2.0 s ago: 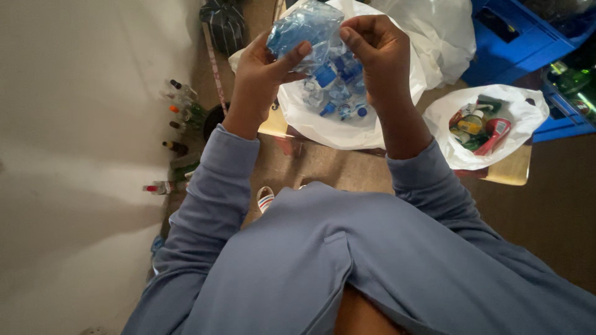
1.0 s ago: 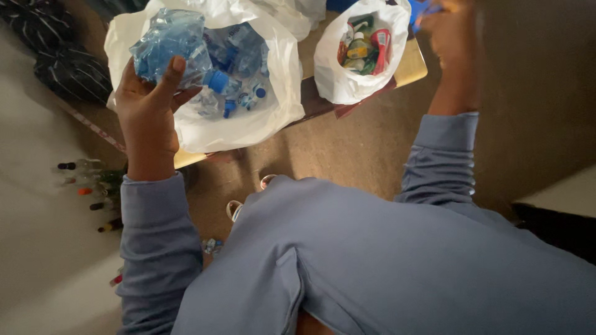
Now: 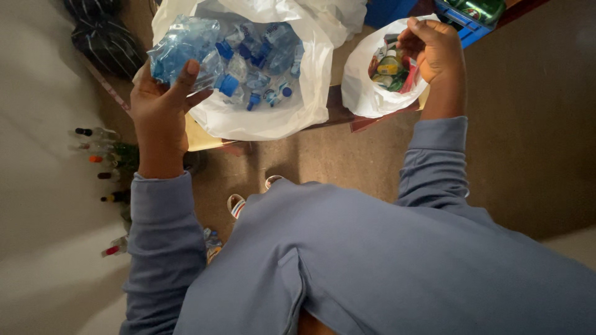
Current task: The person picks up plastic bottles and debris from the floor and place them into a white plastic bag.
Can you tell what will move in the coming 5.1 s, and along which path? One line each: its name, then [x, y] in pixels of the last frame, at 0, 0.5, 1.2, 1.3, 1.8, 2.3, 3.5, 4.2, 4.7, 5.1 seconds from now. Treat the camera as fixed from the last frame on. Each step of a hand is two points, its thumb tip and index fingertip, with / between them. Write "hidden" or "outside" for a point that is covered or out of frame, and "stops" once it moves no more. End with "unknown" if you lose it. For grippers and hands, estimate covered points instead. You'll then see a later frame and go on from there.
large crushed light-blue plastic bottle: [189, 56] [256, 57] [312, 37] [323, 40] hidden hidden hidden hidden hidden hidden
left hand: [194, 64]/[184, 50] [261, 84]/[242, 35] [206, 110]/[166, 76] [189, 122]/[147, 93] [130, 169]/[85, 157] [109, 251]/[72, 254] outside outside [194, 323]/[194, 323] [210, 302]/[211, 300]
right hand: [412, 21]/[407, 33] [313, 47]/[293, 56] [311, 44]/[313, 44] [311, 48]/[320, 46] [247, 81]/[205, 83] [162, 159]/[149, 154] [120, 283]/[125, 277] [140, 301]/[143, 294] [189, 272]/[190, 270] [214, 258]/[211, 255]

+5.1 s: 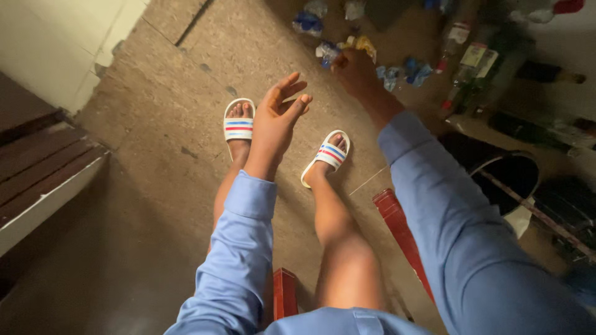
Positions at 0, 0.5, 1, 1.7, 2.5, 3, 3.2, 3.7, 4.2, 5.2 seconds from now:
flattened clear bottle with blue label and cap: [308, 21] [308, 21] [309, 44] [300, 57] [409, 160] hidden hidden hidden outside outside
left hand: [305, 97]/[297, 74] [292, 86]/[283, 64] [289, 79]/[282, 58] [288, 76]/[281, 57] [373, 202]/[304, 110] unknown
right hand: [332, 68]/[339, 64] [318, 58]/[320, 45] [309, 60]/[305, 42] [307, 70]/[306, 63] [462, 253]/[524, 213] unknown

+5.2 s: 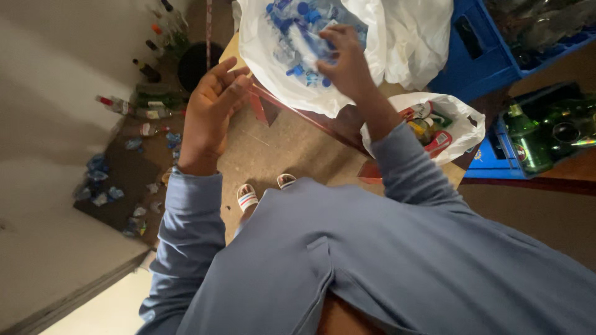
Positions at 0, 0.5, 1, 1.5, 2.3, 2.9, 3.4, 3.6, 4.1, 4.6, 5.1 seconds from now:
flattened clear bottle with blue label and cap: [310, 45] [321, 70] [321, 74] [337, 73] hidden hidden hidden hidden hidden hidden hidden
left hand: [240, 80]/[234, 59] [211, 89]/[205, 69] [205, 93]/[198, 75] [156, 98]/[153, 82] [103, 195]/[108, 182] [102, 245]/[105, 235] [105, 245]/[110, 237] [110, 233]/[112, 226] [128, 215]/[131, 210] [162, 204]/[164, 199] [162, 204]/[164, 199]
right hand: [316, 63]/[317, 33] [334, 81]/[332, 66] [336, 78]/[335, 70] [333, 54]/[331, 47] [253, 87]/[248, 84] [183, 154]/[179, 149] [152, 165]/[147, 162] [140, 160]/[135, 158] [146, 150]/[144, 147] [170, 161]/[168, 159] [192, 157]/[192, 157]

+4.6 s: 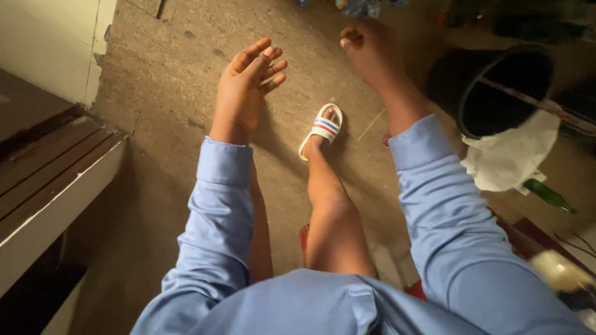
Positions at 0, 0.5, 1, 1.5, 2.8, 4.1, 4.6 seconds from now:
crumpled clear bottle with blue label and cap: [294, 19] [294, 19] [294, 19] [304, 5] outside [229, 39] [225, 41]
left hand: [263, 54]/[266, 40] [246, 11]/outside [237, 0]/outside [238, 4]/outside [261, 16]/[248, 2] [227, 42]/[221, 38] [220, 44]/[215, 40]
right hand: [344, 41]/[349, 36] [318, 14]/[319, 13] [317, 19]/[313, 11] [312, 12]/outside [276, 0]/outside [293, 69]/[290, 61] [292, 91]/[291, 86]

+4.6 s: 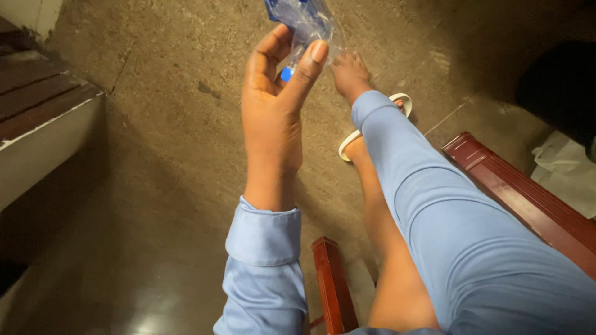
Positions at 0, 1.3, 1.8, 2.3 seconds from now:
crumpled clear bottle with blue label and cap: [304, 26] hidden hidden outside

